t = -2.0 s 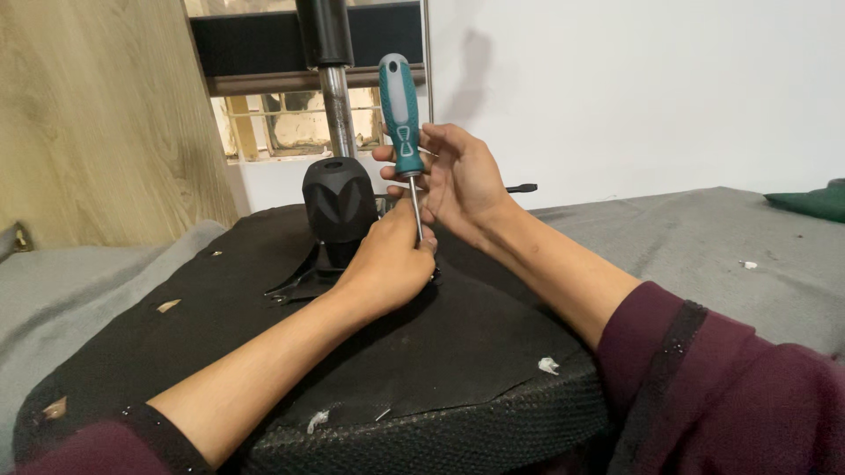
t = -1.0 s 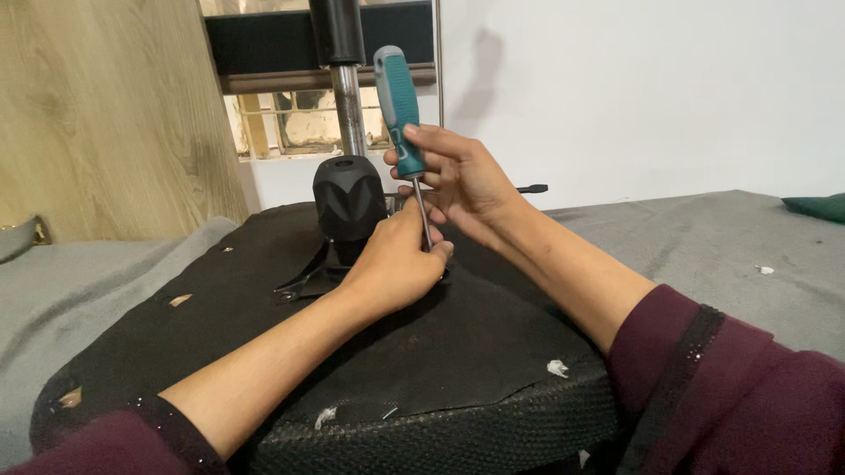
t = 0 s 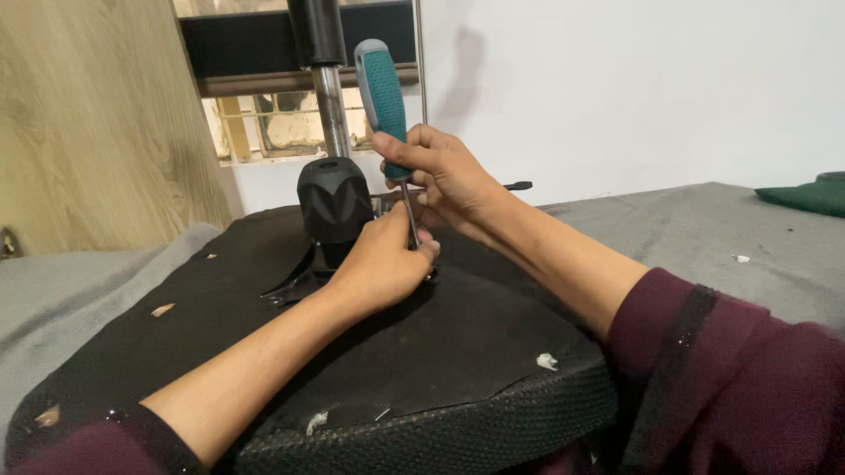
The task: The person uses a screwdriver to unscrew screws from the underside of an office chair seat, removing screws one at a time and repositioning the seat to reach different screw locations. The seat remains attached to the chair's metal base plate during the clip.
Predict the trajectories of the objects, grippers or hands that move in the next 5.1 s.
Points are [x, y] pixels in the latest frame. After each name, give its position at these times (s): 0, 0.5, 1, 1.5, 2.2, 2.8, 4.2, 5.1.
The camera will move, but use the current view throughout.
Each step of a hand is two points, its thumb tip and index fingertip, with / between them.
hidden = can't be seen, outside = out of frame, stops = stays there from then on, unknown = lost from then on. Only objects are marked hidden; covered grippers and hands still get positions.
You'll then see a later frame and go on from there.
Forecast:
left hand: [431, 242]/[414, 229] [435, 233]/[432, 224] [434, 241]/[423, 223] [429, 238]/[423, 230] [428, 248]/[421, 232] [430, 252]/[422, 230] [426, 273]/[421, 238] [425, 272]/[422, 237]
right hand: [383, 137]/[402, 156] [406, 136]/[373, 154] [385, 156]/[388, 161] [395, 149]/[382, 153] [388, 153]/[379, 151] [392, 148]/[378, 153] [385, 154]/[390, 158] [376, 152]/[402, 156]

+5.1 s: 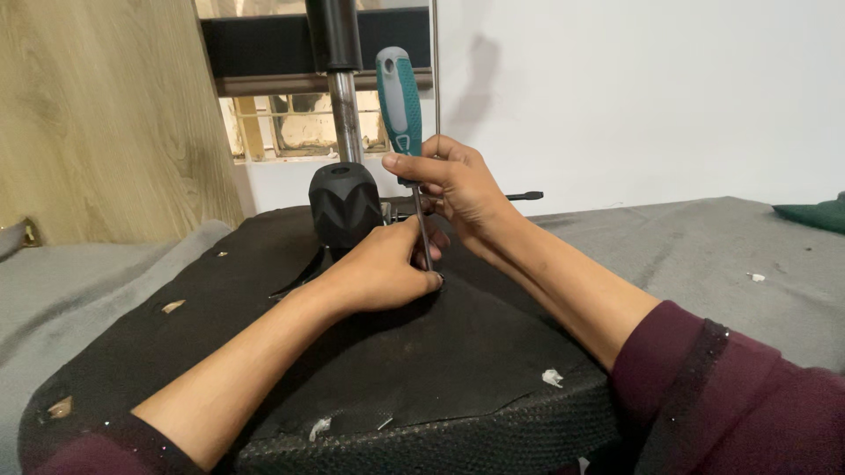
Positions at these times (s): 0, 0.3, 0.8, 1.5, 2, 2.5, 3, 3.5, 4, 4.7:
teal and grey screwdriver: [407, 145] [404, 147] [586, 155] [594, 256] [621, 215] [668, 249] [666, 271] [660, 269] [662, 294] [685, 249]
brass screw: hidden hidden hidden hidden [573, 257] [605, 320] [605, 330] [607, 328] [608, 336] [605, 334]
left hand: [435, 280]/[433, 246] [452, 273]/[432, 247] [452, 238]/[440, 248] [439, 239]/[444, 245] [465, 276]/[459, 260] [478, 290]/[474, 274] [479, 294]/[475, 278] [480, 294]/[476, 279] [479, 296]/[476, 281] [534, 320]/[540, 294]
right hand: [391, 159]/[417, 164] [396, 155]/[401, 168] [550, 173]/[565, 174] [589, 284]/[592, 280] [594, 256]/[596, 245] [612, 302]/[622, 292] [635, 337]/[622, 316] [632, 326]/[626, 311] [640, 350]/[613, 320] [647, 303]/[637, 274]

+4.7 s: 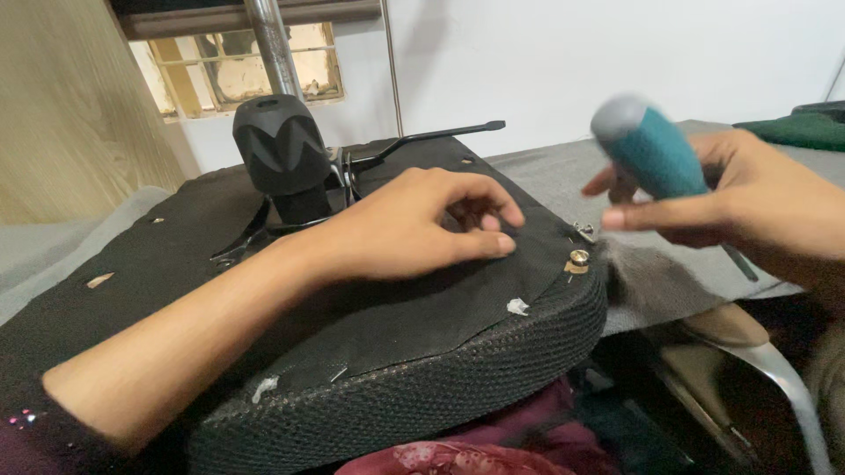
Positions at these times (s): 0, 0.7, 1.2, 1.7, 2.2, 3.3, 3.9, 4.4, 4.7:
teal and grey screwdriver: [663, 164] [637, 69] [619, 75] [600, 76] [606, 54] [587, 52] [567, 71] [522, 77] [526, 73]
brass screw: [578, 259] [596, 254] [594, 258] stops
left hand: [502, 250]/[509, 224] [594, 260]/[601, 251] [596, 265]/[602, 254] [611, 239]/[588, 232] [604, 237]/[592, 234] [610, 236]/[619, 215] [589, 218]/[604, 222] [579, 231]/[586, 221] [596, 228]/[609, 202]
right hand: [623, 225]/[612, 197] outside [660, 10]/[569, 12] [644, 35]/[552, 50] [582, 80]/[610, 55] [572, 99]/[577, 54] [586, 42]/[529, 48] [518, 88]/[490, 79] [542, 82]/[512, 76]

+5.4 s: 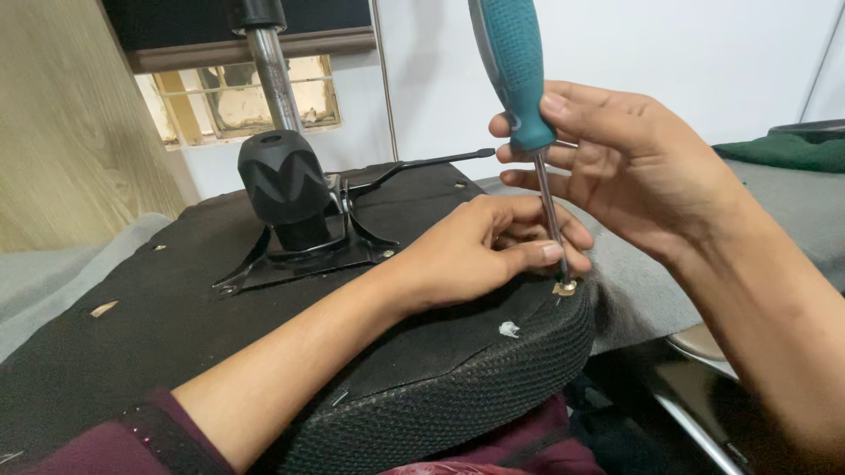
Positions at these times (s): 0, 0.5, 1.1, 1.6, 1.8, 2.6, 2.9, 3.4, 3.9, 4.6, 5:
teal and grey screwdriver: [528, 116] [541, 102] [537, 105] [540, 111] [549, 115] [557, 109] [553, 123] [555, 111] [543, 107] [542, 108] [555, 98]
left hand: [567, 250]/[587, 244] [565, 251]/[578, 250] [570, 244]/[566, 250] [565, 247]/[587, 239] [572, 252]/[574, 242] [566, 251]/[573, 249] [564, 253]/[577, 255] [556, 259]/[578, 258] [563, 263]/[564, 268] [559, 264]/[556, 270] [571, 274]/[554, 273]
right hand: [551, 109]/[510, 105] [532, 116]/[494, 93] [532, 122]/[520, 112] [556, 117]/[551, 124] [532, 142]/[553, 115] [533, 136]/[518, 103] [559, 91]/[496, 89] [545, 130]/[519, 102] [542, 121]/[510, 112] [543, 126]/[513, 110] [554, 121]/[525, 114]

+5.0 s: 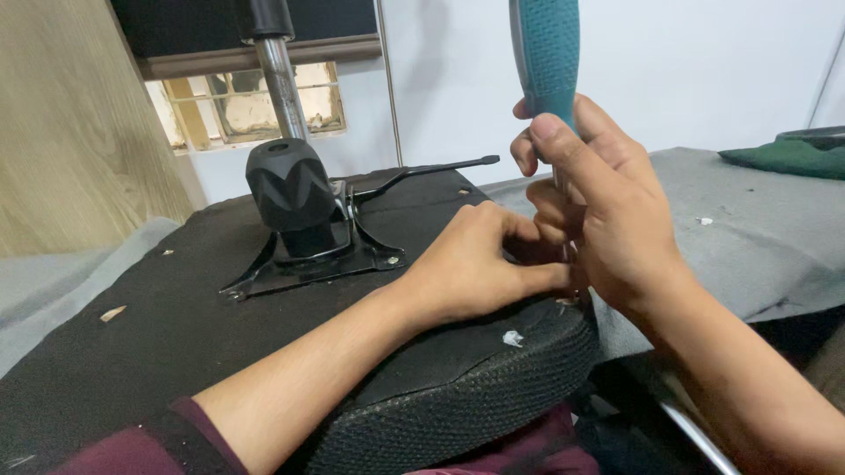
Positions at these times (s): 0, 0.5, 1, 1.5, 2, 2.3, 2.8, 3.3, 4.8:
teal and grey screwdriver: [552, 106] [543, 104] [607, 77] [507, 104] [529, 82] [548, 90] [587, 86] [526, 99] [491, 122]
left hand: [568, 278]/[552, 277] [577, 271]/[578, 271] [575, 259]/[575, 259] [573, 278]/[581, 264] [570, 284]/[578, 269] [576, 283]/[581, 267] [577, 287]/[570, 274] [578, 285]/[572, 261] [575, 293]/[561, 268]
right hand: [550, 128]/[523, 121] [566, 71]/[519, 76] [569, 79]/[550, 69] [504, 148]/[498, 106] [522, 106]/[496, 102] [561, 92]/[526, 108] [528, 126]/[537, 119] [544, 122]/[516, 104] [514, 141]/[484, 142]

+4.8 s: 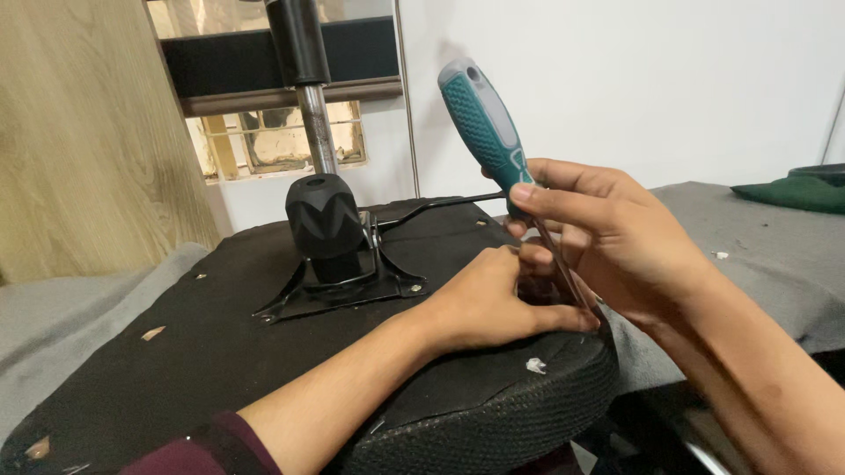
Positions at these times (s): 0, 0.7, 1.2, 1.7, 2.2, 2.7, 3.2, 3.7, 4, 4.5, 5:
teal and grey screwdriver: [508, 172] [544, 152] [535, 157] [549, 154] [566, 142] [525, 160] [511, 167] [536, 157] [526, 159] [519, 167] [538, 153]
left hand: [588, 328]/[575, 303] [590, 323]/[587, 308] [583, 321]/[577, 311] [593, 322]/[578, 312] [593, 321]/[585, 309] [583, 317]/[584, 299] [591, 326]/[582, 295] [586, 325]/[584, 299] [586, 321]/[572, 304] [586, 329]/[579, 305] [587, 322]/[592, 303]
right hand: [529, 189]/[502, 188] [564, 162]/[525, 172] [559, 146]/[501, 172] [538, 167]/[534, 167] [567, 158]/[550, 161] [549, 164]/[502, 168] [516, 204]/[494, 178] [533, 190]/[523, 184] [521, 202]/[515, 178] [507, 206]/[515, 181] [533, 184]/[514, 187]

